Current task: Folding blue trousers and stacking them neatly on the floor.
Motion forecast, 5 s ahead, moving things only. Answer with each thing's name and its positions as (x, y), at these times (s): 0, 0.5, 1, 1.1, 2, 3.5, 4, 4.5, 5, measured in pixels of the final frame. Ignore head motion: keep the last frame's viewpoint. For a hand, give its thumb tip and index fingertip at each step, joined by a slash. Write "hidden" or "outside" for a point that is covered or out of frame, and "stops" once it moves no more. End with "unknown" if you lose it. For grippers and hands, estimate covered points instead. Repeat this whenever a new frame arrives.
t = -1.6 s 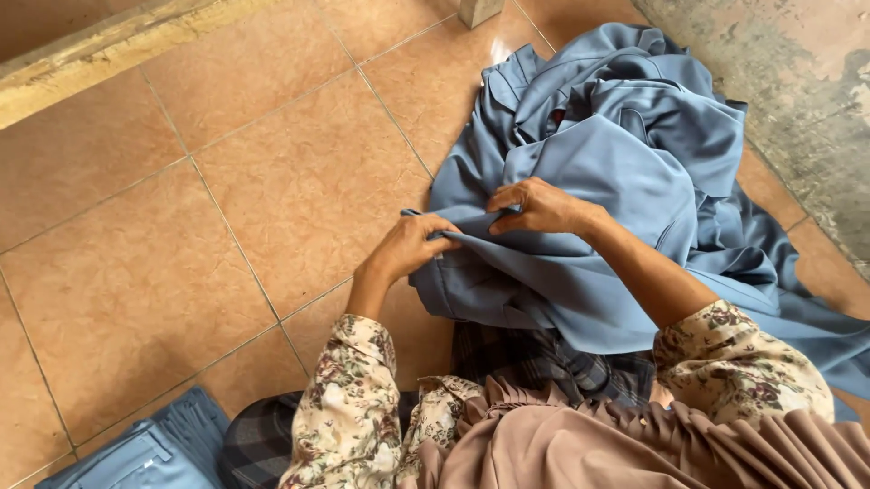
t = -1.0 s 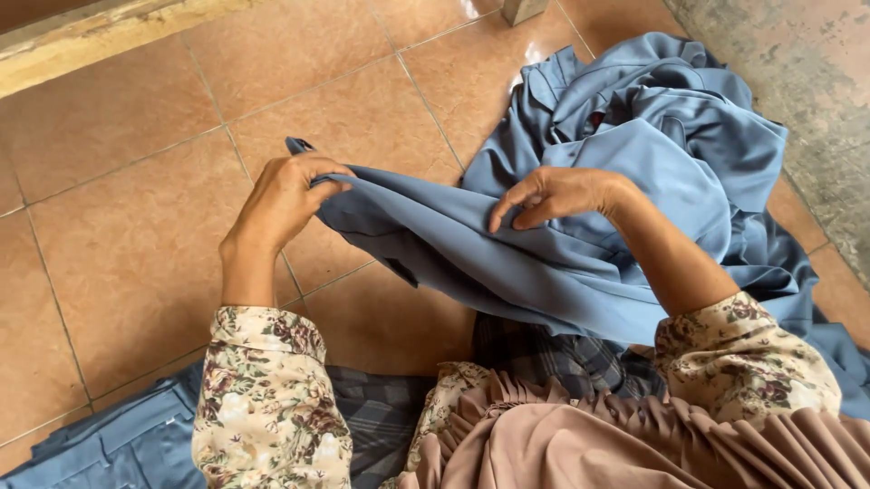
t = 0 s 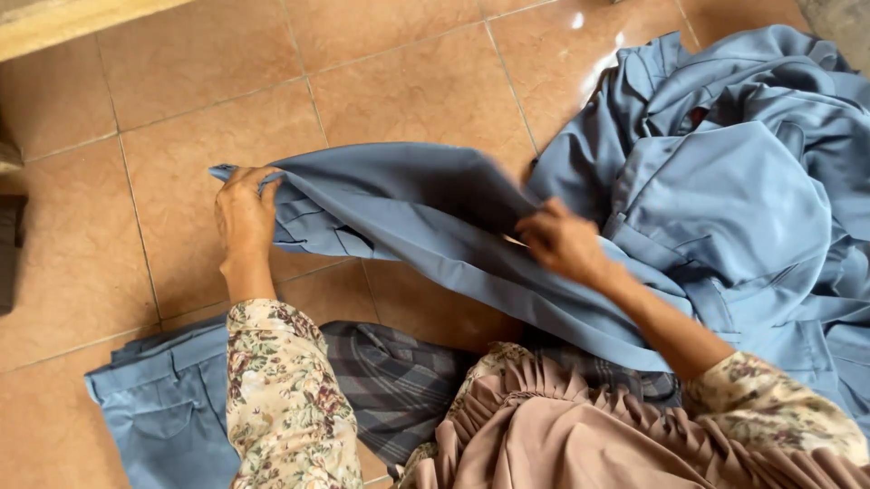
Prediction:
blue trousers: (449, 231) (444, 238) (394, 141) (399, 191) (395, 238) (367, 246) (348, 218) (364, 230) (364, 233)
left hand: (277, 183)/(280, 175) (287, 206)/(287, 192) (208, 195)/(217, 192) (233, 243)/(235, 237) (293, 233)/(307, 244) (240, 247)/(245, 266) (136, 262)/(154, 274) (302, 249)/(300, 234) (388, 290)/(371, 262)
right hand: (526, 241)/(518, 227) (540, 216)/(543, 213) (501, 131)/(497, 125) (466, 196)/(455, 188) (501, 287)/(503, 270) (524, 234)/(531, 230) (547, 193)/(541, 199) (535, 227)/(543, 214) (506, 237)/(521, 229)

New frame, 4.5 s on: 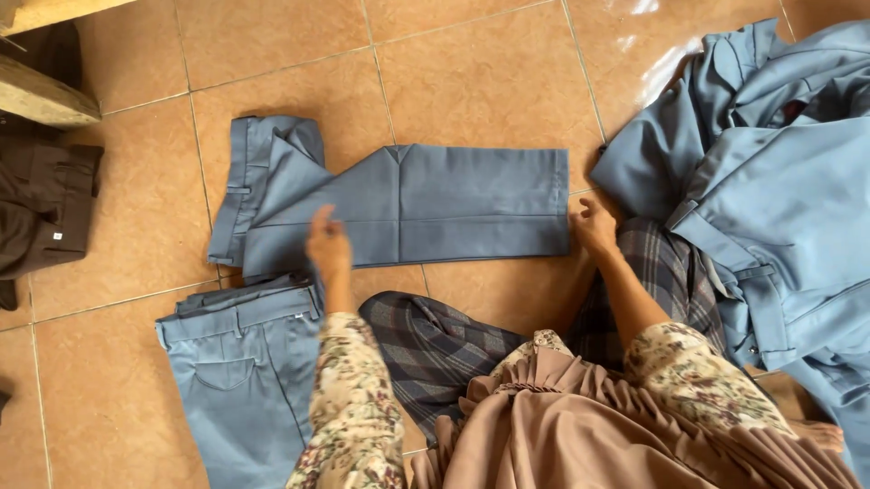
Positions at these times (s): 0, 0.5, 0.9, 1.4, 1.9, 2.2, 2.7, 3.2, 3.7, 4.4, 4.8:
blue trousers: (394, 206) (394, 209) (423, 212) (456, 221) (393, 221) (399, 215) (394, 218) (393, 215) (394, 220) (392, 218) (380, 218)
left hand: (332, 222)/(331, 207) (415, 268)/(399, 238) (447, 268)/(432, 224) (562, 308)/(555, 269) (536, 331)/(532, 318) (408, 252)/(384, 239) (397, 262)/(390, 262) (398, 261)/(391, 262) (397, 261)/(391, 262) (395, 262)/(388, 263) (380, 254)/(369, 243)
right hand: (572, 214)/(581, 202) (539, 223)/(556, 215) (611, 208)/(616, 190) (667, 210)/(653, 179) (504, 239)/(501, 209) (573, 219)/(578, 198) (567, 202)/(565, 197) (545, 202)/(544, 186) (539, 210)/(545, 199) (560, 203)/(567, 187) (547, 245)/(571, 226)

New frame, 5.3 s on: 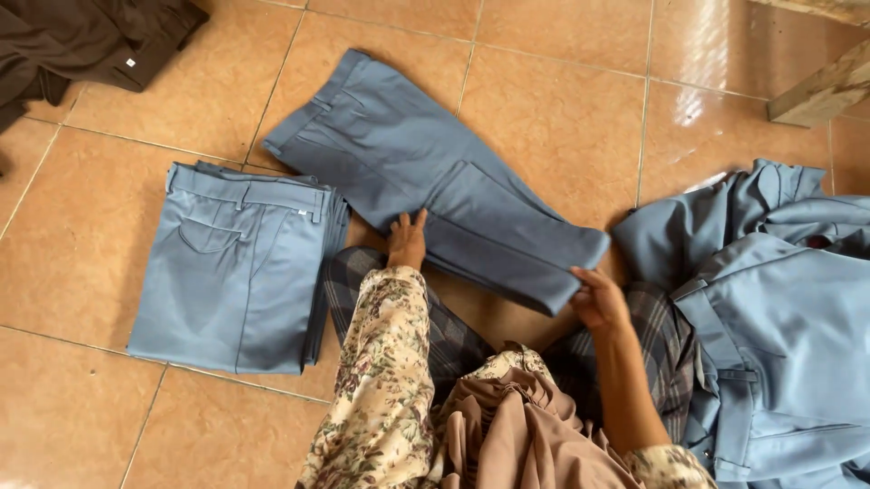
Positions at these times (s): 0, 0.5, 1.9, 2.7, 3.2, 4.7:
blue trousers: (432, 187) (533, 208) (487, 217) (523, 197) (521, 218) (262, 279)
left hand: (414, 244)/(421, 210) (545, 303)/(542, 292) (454, 221)/(418, 214) (524, 254)/(520, 298) (531, 264)/(492, 241) (253, 371)/(212, 376)
right hand: (579, 271)/(584, 260) (636, 189)/(653, 159) (493, 303)/(506, 250) (539, 274)/(537, 267) (570, 243)/(559, 248) (342, 234)/(361, 205)

